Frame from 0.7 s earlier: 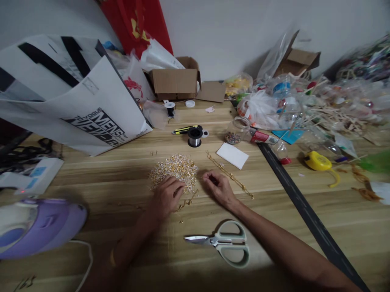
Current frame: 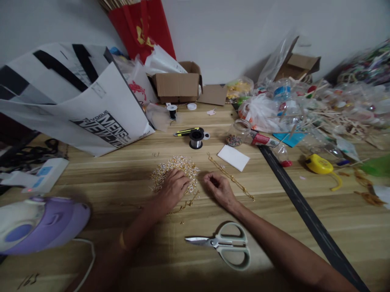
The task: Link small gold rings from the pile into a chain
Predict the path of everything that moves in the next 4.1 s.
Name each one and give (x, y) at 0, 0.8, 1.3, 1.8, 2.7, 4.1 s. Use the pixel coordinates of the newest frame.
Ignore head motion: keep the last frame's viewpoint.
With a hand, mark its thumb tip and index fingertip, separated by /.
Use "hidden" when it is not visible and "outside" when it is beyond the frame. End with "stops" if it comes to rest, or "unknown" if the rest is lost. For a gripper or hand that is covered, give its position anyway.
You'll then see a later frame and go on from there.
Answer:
left hand: (190, 182)/(190, 185) (194, 177)/(193, 180) (194, 177)/(193, 180) (194, 175)/(194, 178) (196, 187)/(195, 186) (195, 189)/(198, 190)
right hand: (205, 181)/(205, 184) (206, 181)/(205, 184) (205, 181)/(205, 184) (206, 182)/(205, 184) (205, 187)/(204, 190) (202, 192)/(202, 195)

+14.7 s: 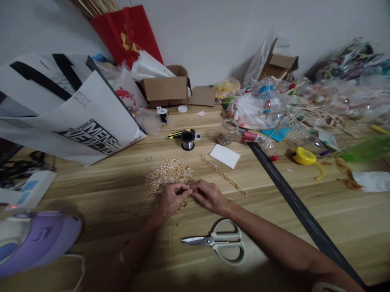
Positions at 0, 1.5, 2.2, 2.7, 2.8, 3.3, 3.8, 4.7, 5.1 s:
unfinished gold chain strand: (183, 205) (184, 205) (183, 205) (184, 204) (184, 204) (184, 204) (183, 205) (184, 203) (192, 194)
left hand: (193, 191)/(191, 194) (188, 189)/(190, 189) (188, 189)/(190, 190) (189, 189)/(190, 190) (189, 189)/(190, 190) (188, 188)/(190, 189) (189, 188)/(190, 190) (190, 187)/(190, 189) (190, 199)/(189, 200)
right hand: (193, 194)/(191, 193) (195, 191)/(194, 192) (195, 191)/(194, 193) (195, 191)/(194, 193) (195, 191)/(194, 193) (195, 191)/(194, 192) (194, 191)/(193, 193) (196, 188)/(194, 189) (201, 177)/(200, 180)

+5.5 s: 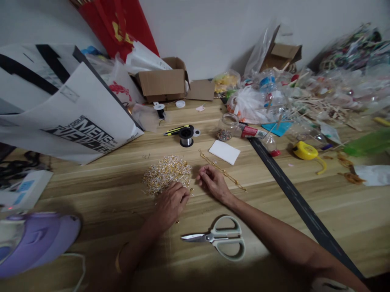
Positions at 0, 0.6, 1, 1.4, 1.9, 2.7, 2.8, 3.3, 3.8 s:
unfinished gold chain strand: (191, 191) (192, 194) (194, 195) (189, 209) (182, 209) (177, 210) (177, 210) (177, 210) (192, 211)
left hand: (188, 196)/(188, 200) (192, 200)/(192, 202) (194, 205)/(193, 206) (193, 203)/(191, 208) (193, 146)/(181, 128) (187, 140)/(180, 123) (187, 140)/(181, 123) (185, 143)/(184, 137) (191, 199)/(192, 202)
right hand: (200, 173)/(201, 174) (199, 176)/(199, 179) (193, 180)/(195, 183) (192, 182)/(195, 185) (191, 187)/(195, 189) (191, 209)/(194, 209) (192, 215)/(195, 213) (193, 215)/(196, 214) (197, 203)/(197, 203)

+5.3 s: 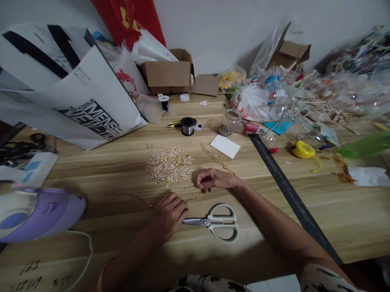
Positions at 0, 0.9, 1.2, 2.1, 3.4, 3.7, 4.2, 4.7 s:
unfinished gold chain strand: (188, 200) (192, 199) (193, 199) (191, 200) (184, 207) (182, 207) stops
left hand: (189, 209)/(187, 212) (191, 200)/(190, 203) (192, 201)/(190, 206) (189, 198)/(189, 202) (187, 196)/(189, 197) (187, 196)/(189, 196) (187, 196)/(190, 193) (188, 195)/(189, 192)
right hand: (199, 189)/(200, 190) (200, 189)/(200, 190) (200, 189)/(200, 190) (199, 189)/(200, 190) (193, 192)/(196, 194) (194, 192)/(194, 193) (195, 194)/(196, 194) (195, 197)/(194, 196)

